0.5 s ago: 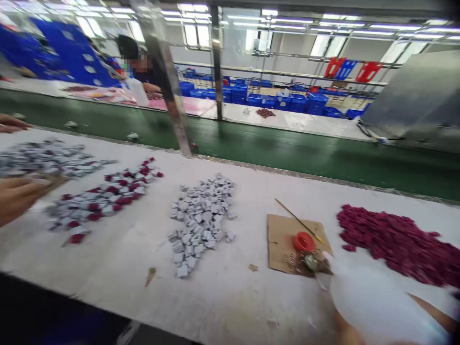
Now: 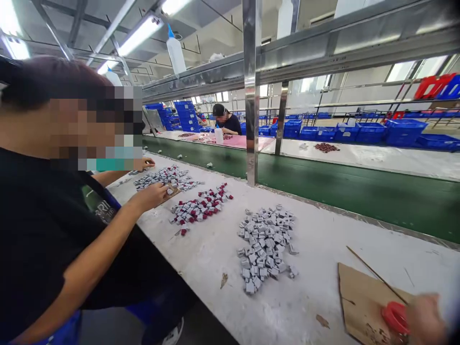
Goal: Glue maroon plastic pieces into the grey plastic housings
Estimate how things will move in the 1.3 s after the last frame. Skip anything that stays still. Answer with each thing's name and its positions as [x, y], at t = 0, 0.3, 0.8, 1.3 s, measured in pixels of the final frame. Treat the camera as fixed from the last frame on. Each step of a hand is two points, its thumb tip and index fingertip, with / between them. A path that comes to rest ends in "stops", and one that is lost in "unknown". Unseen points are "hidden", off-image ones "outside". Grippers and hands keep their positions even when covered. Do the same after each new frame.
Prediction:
large white plastic glue bottle: [453, 314] [331, 189] [247, 175] [249, 183]
pile of grey plastic housings: [266, 243] [266, 243] [266, 243] [265, 228]
left hand: [195, 171]/[201, 191] [262, 177]/[258, 177] [247, 166]/[247, 161] [252, 207]/[251, 202]

